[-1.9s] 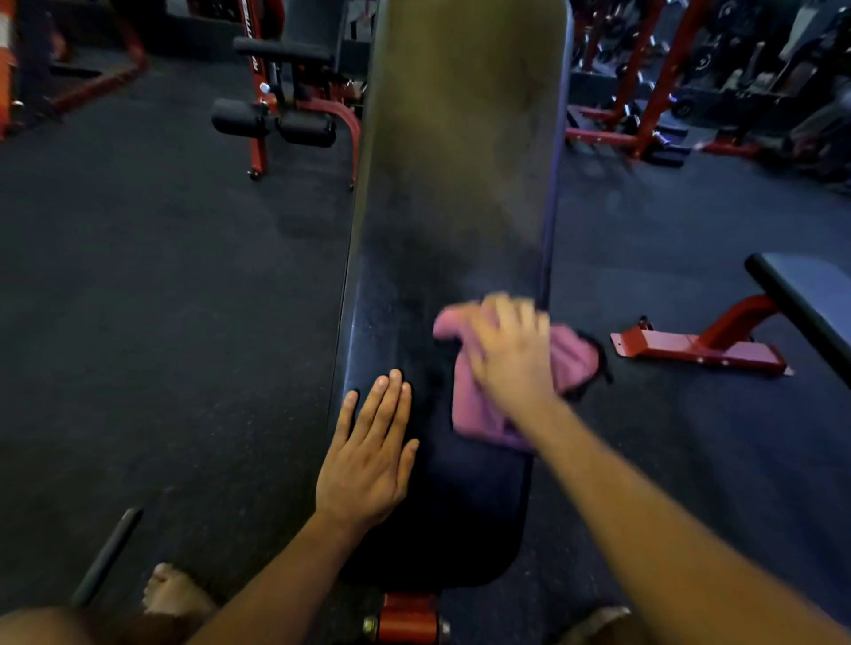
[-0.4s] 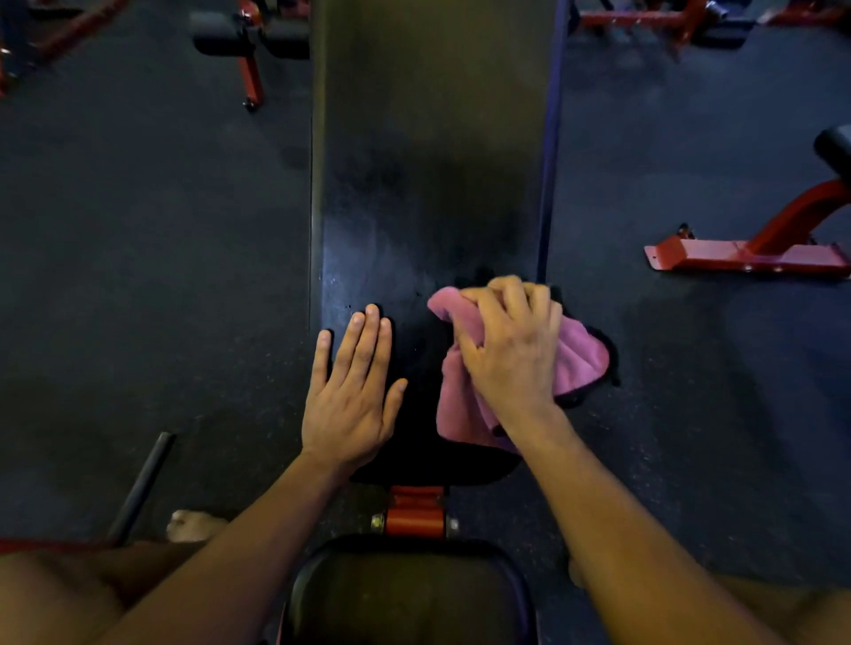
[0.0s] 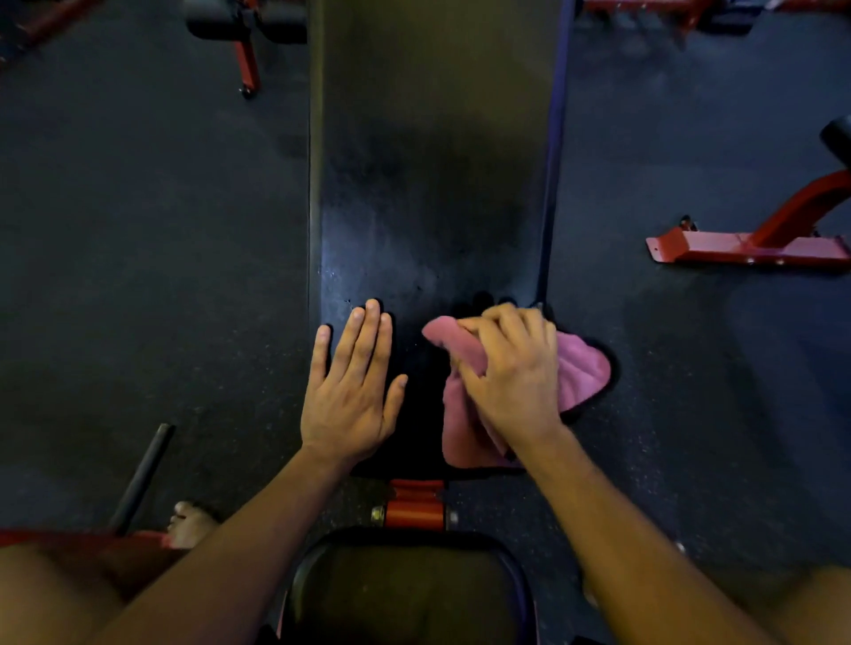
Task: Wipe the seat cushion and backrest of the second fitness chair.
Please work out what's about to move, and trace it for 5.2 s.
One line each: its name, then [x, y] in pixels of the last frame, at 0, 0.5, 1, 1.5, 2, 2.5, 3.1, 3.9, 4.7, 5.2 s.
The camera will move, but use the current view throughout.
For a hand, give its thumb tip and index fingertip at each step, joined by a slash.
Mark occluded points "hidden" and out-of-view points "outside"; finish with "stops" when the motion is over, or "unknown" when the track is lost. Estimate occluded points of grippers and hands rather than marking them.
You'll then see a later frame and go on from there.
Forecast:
pink cleaning cloth: [512, 386] [472, 288] [440, 308] [428, 320] [369, 279] [332, 388] [335, 421] [500, 422] [480, 466] [454, 419]
left hand: [397, 371]/[375, 315] [391, 439]/[362, 383] [413, 547]/[413, 470] [414, 561]/[415, 482] [399, 543]/[401, 486] outside/[371, 570] outside/[371, 573] [401, 628]/[380, 569] outside/[385, 581] unknown
right hand: [462, 356]/[469, 340] [414, 257]/[410, 223] [370, 320]/[362, 316] [360, 351]/[348, 348] [286, 323]/[275, 308] [316, 477]/[310, 469] [261, 519]/[264, 499] [547, 369]/[546, 359] [546, 432]/[543, 453] unknown

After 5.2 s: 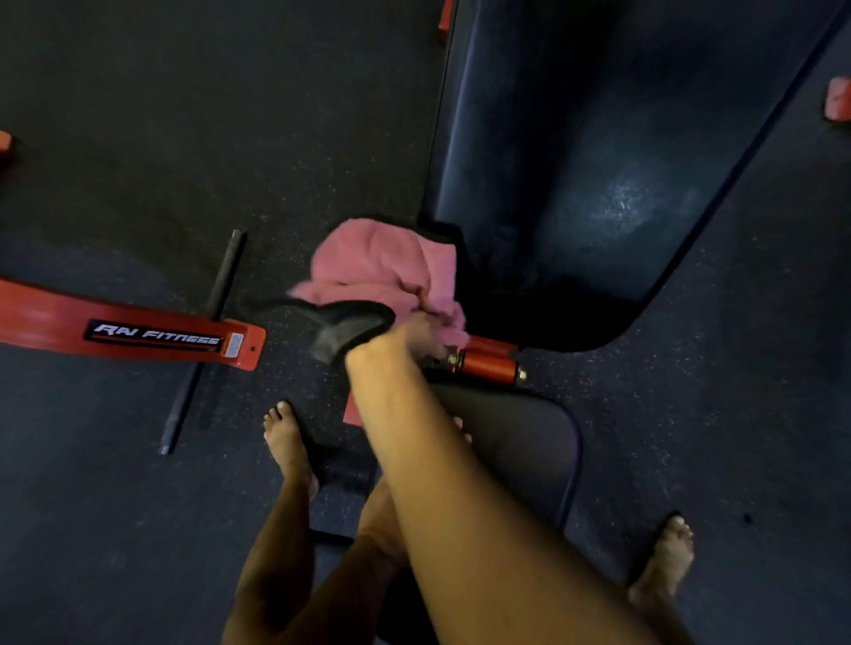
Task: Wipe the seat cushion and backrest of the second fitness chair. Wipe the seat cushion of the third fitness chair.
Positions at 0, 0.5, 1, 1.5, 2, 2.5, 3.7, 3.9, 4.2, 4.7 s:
pink cleaning cloth: [565, 300] [562, 234] [580, 273] [554, 250] [522, 410] outside hidden hidden hidden hidden

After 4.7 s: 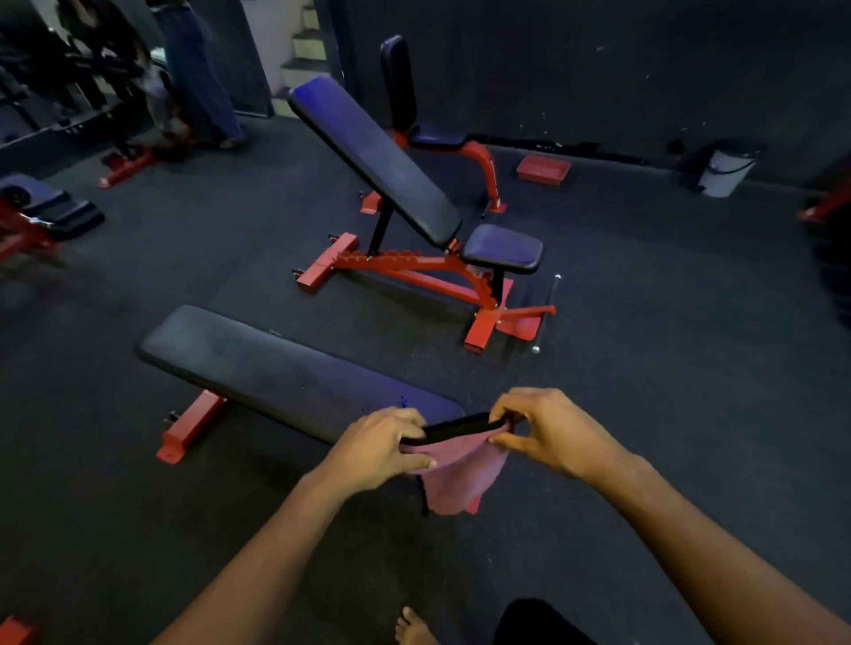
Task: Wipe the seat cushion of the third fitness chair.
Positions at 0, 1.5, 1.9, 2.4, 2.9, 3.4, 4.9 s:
pink cleaning cloth: [459, 459] [409, 367] [425, 421] [407, 430] [337, 437] [253, 368] [253, 356]
left hand: [433, 461]/[424, 449] [387, 378]/[378, 371] [383, 422]/[363, 374] [367, 416]/[347, 397] [301, 454]/[276, 408] [191, 370]/[190, 354] [183, 341]/[193, 326]
right hand: [494, 442]/[494, 425] [422, 286]/[423, 294] [443, 394]/[432, 375] [443, 408]/[419, 381] [377, 403]/[348, 377] [292, 322]/[277, 316] [275, 333]/[273, 326]

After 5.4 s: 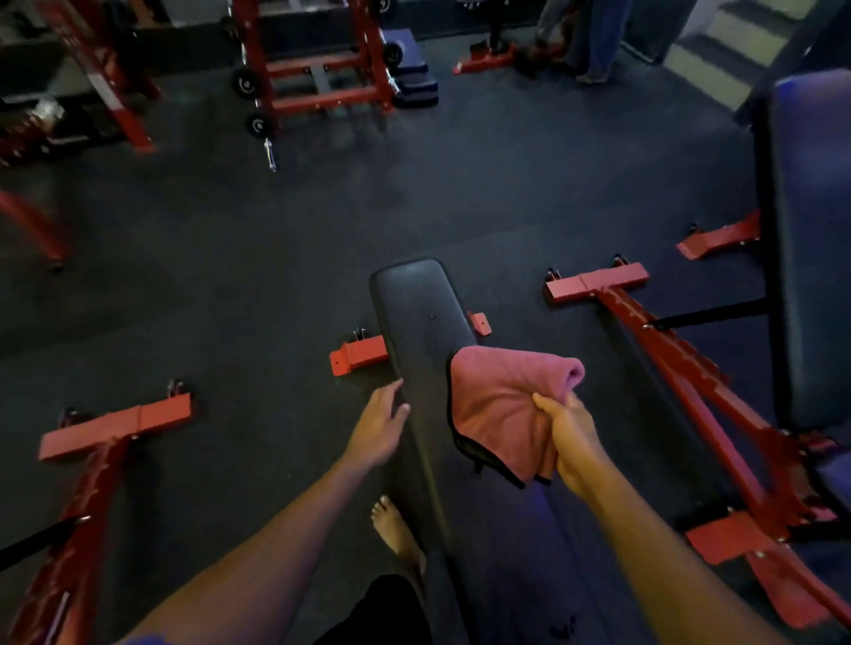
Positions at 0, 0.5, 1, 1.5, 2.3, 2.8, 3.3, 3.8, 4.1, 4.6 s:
pink cleaning cloth: [508, 410] [507, 302] [475, 303] [470, 308] [456, 274] [457, 282] [426, 255] [420, 255] [394, 260] [432, 254]
left hand: [405, 409]/[399, 386] [429, 329]/[417, 306] [434, 316]/[422, 302] [437, 314]/[424, 299] [433, 316]/[423, 300] [436, 316]/[425, 301] [430, 317]/[421, 298] stops
right hand: [533, 395]/[544, 378] [511, 291]/[521, 282] [470, 293]/[475, 287] [464, 296]/[466, 286] [449, 267]/[449, 263] [452, 278]/[452, 266] [409, 259]/[410, 258] [413, 261]/[415, 258] [388, 268]/[389, 266] [424, 259]/[426, 258]

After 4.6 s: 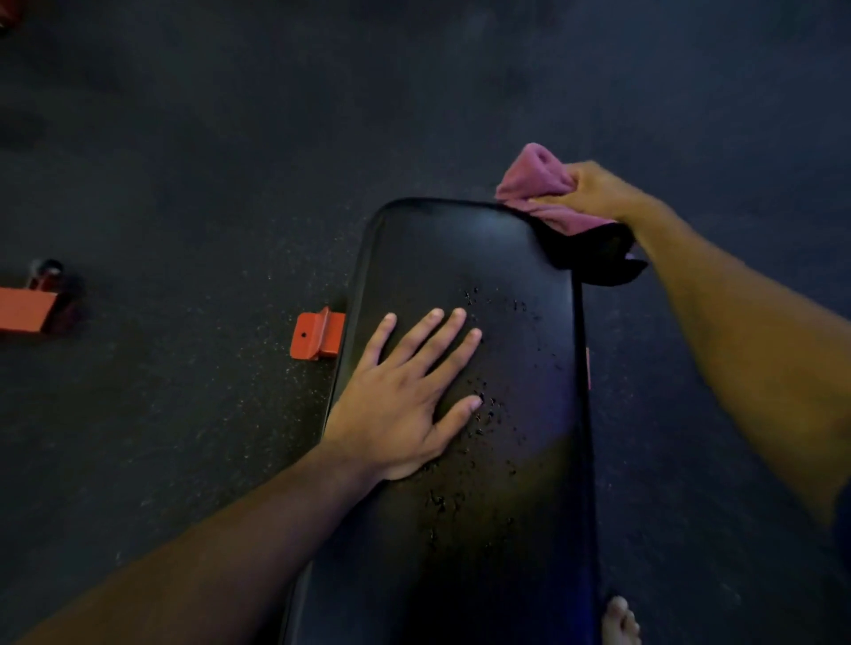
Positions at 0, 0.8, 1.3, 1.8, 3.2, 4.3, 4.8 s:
pink cleaning cloth: [561, 206] [360, 251] [361, 261] [361, 271] [552, 251] [519, 264] [431, 346]
left hand: [471, 394]/[471, 329] [463, 503]/[445, 413] [460, 500]/[444, 414] [459, 500]/[443, 417] [459, 499]/[443, 415] [456, 548]/[442, 446] [445, 542]/[437, 456]
right hand: [534, 211]/[540, 210] [334, 279]/[334, 279] unknown

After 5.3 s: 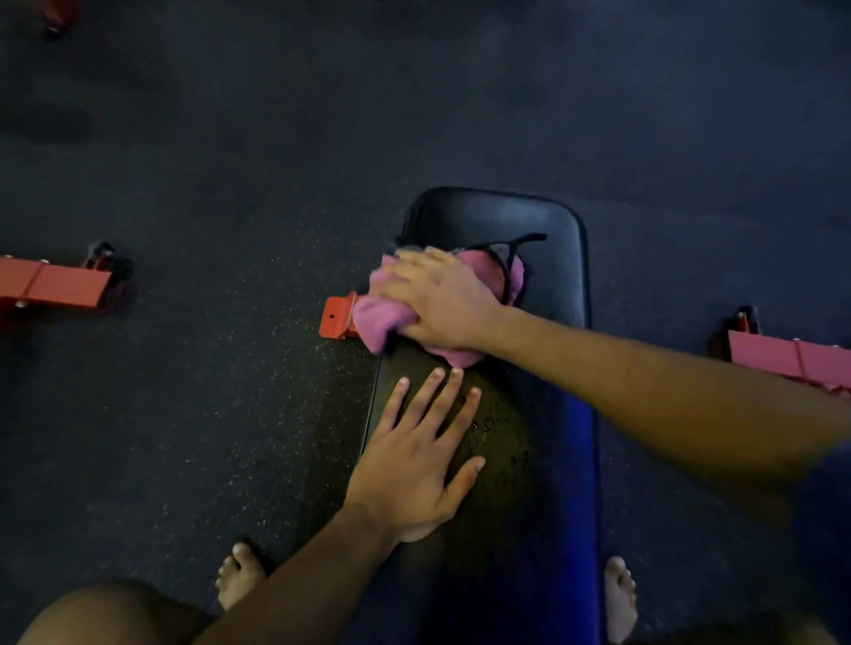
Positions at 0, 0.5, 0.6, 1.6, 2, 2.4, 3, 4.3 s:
pink cleaning cloth: [436, 301] [447, 296] [480, 295] [559, 451] [561, 548] [554, 417] [477, 368] [424, 488]
left hand: [477, 454]/[470, 390] [474, 451]/[470, 390] [473, 452]/[467, 391] [458, 478]/[446, 412] [447, 476]/[442, 413] [450, 480]/[445, 415] outside/[465, 586] outside/[468, 601]
right hand: [405, 318]/[385, 286] [414, 310]/[389, 272] [466, 297]/[448, 248] [519, 414]/[528, 373] [517, 519]/[525, 459] [516, 407]/[530, 364] [417, 367]/[419, 333] [397, 486]/[368, 446]

